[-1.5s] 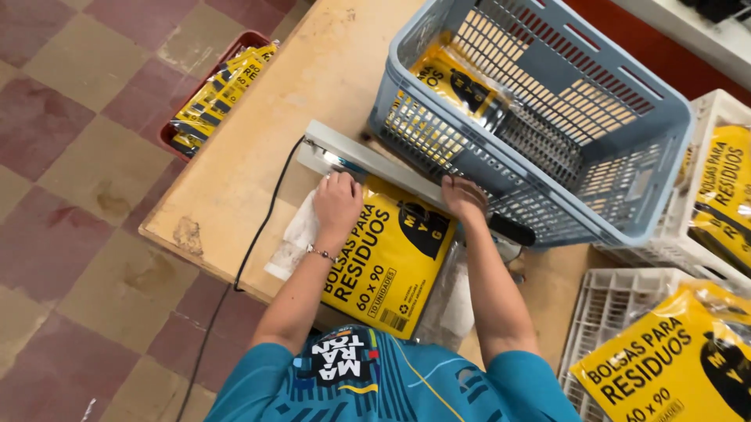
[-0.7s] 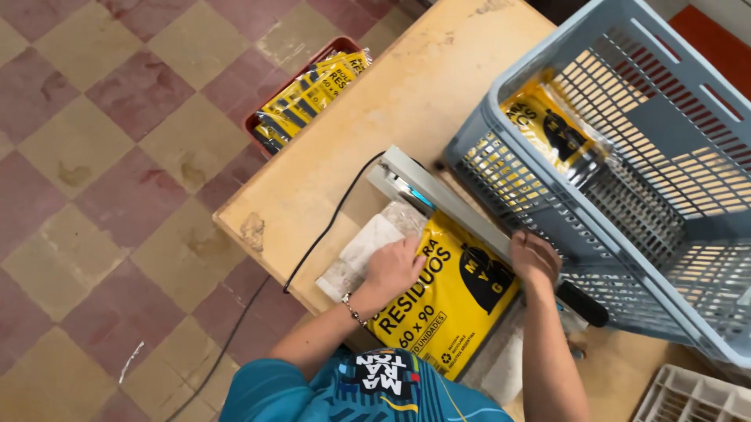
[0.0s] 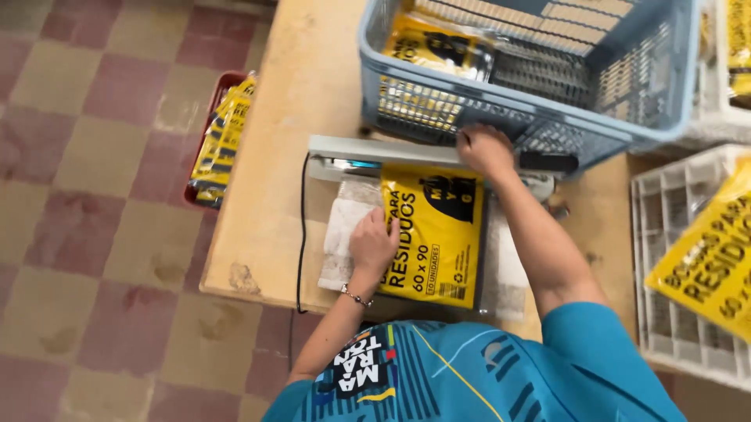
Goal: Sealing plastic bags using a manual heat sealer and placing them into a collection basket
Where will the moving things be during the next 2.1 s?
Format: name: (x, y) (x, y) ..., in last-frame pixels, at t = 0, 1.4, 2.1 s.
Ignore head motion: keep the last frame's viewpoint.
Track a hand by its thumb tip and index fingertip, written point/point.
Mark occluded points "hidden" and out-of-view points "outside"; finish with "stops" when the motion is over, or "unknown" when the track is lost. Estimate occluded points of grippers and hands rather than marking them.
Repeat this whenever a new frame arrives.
yellow pack of garbage bags: (432, 234) hidden outside
white heat sealer arm with black handle: (440, 156) (427, 141) (427, 141)
yellow pack of garbage bags: (710, 264) (710, 264) outside
left hand: (398, 222)/(384, 220) (413, 258)/(405, 255) (408, 254)/(400, 256)

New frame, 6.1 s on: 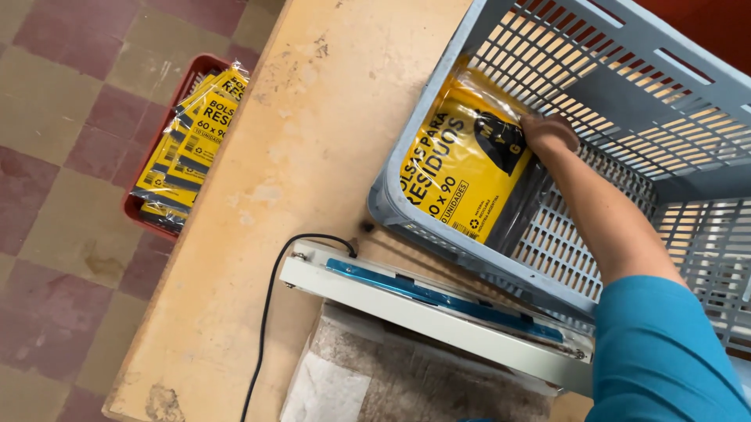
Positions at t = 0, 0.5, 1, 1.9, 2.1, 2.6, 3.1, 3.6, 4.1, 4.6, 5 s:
yellow pack of garbage bags: (469, 164) (474, 166) (609, 153) outside outside outside outside outside outside outside outside
right hand: (554, 132)/(551, 111) (516, 121)/(537, 113) (732, 55)/(727, 93) outside outside (519, 366)/(555, 361) (499, 402)/(528, 385) (499, 374)/(510, 363) (475, 371)/(482, 370) (476, 403)/(498, 396) outside

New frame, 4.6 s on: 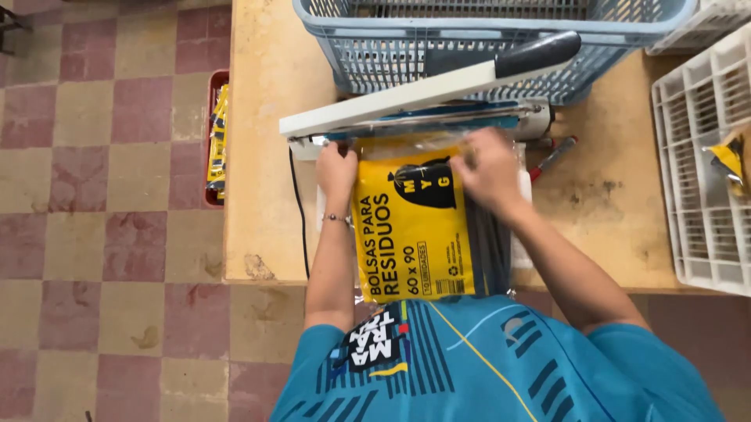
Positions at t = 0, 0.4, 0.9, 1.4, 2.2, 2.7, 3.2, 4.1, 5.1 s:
white heat sealer arm with black handle: (434, 88) (434, 88) (434, 88) (434, 88) (434, 88) (434, 88) (434, 88) (424, 97) (409, 114)
yellow pack of garbage bags: (425, 223) (423, 212) (407, 194) (436, 218) (429, 214) (416, 211) (422, 196) (414, 196) (410, 196)
yellow pack of garbage bags: hidden (490, 221) (446, 229) (407, 293) stops
left hand: (354, 151)/(345, 148) (370, 142)/(373, 148) (386, 199)/(385, 190) (338, 177)/(338, 175) (367, 166)/(361, 160) (352, 157)/(350, 158) (382, 157)/(369, 143) (418, 167)/(374, 142) (436, 251)/(434, 224)
right hand: (450, 162)/(460, 144) (397, 238)/(395, 213) (422, 208)/(433, 183) (496, 178)/(503, 168) (472, 137)/(477, 138) (465, 136)/(465, 139) (465, 119)/(477, 112) (424, 69)/(446, 82) (428, 88)/(443, 117)

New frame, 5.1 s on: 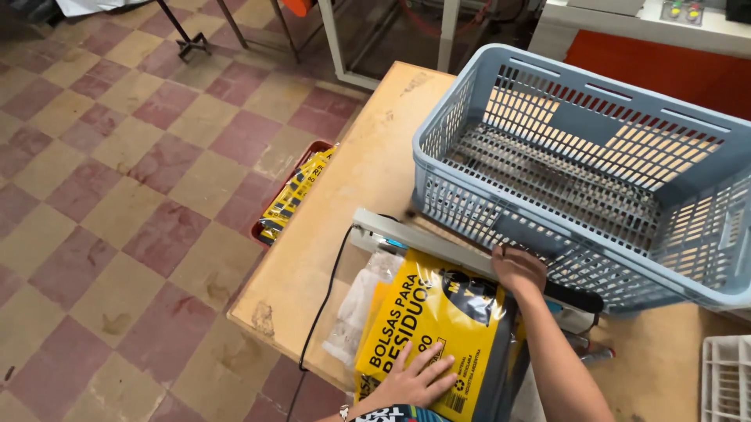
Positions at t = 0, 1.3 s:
left hand: (446, 404)/(455, 374) (450, 383)/(459, 376)

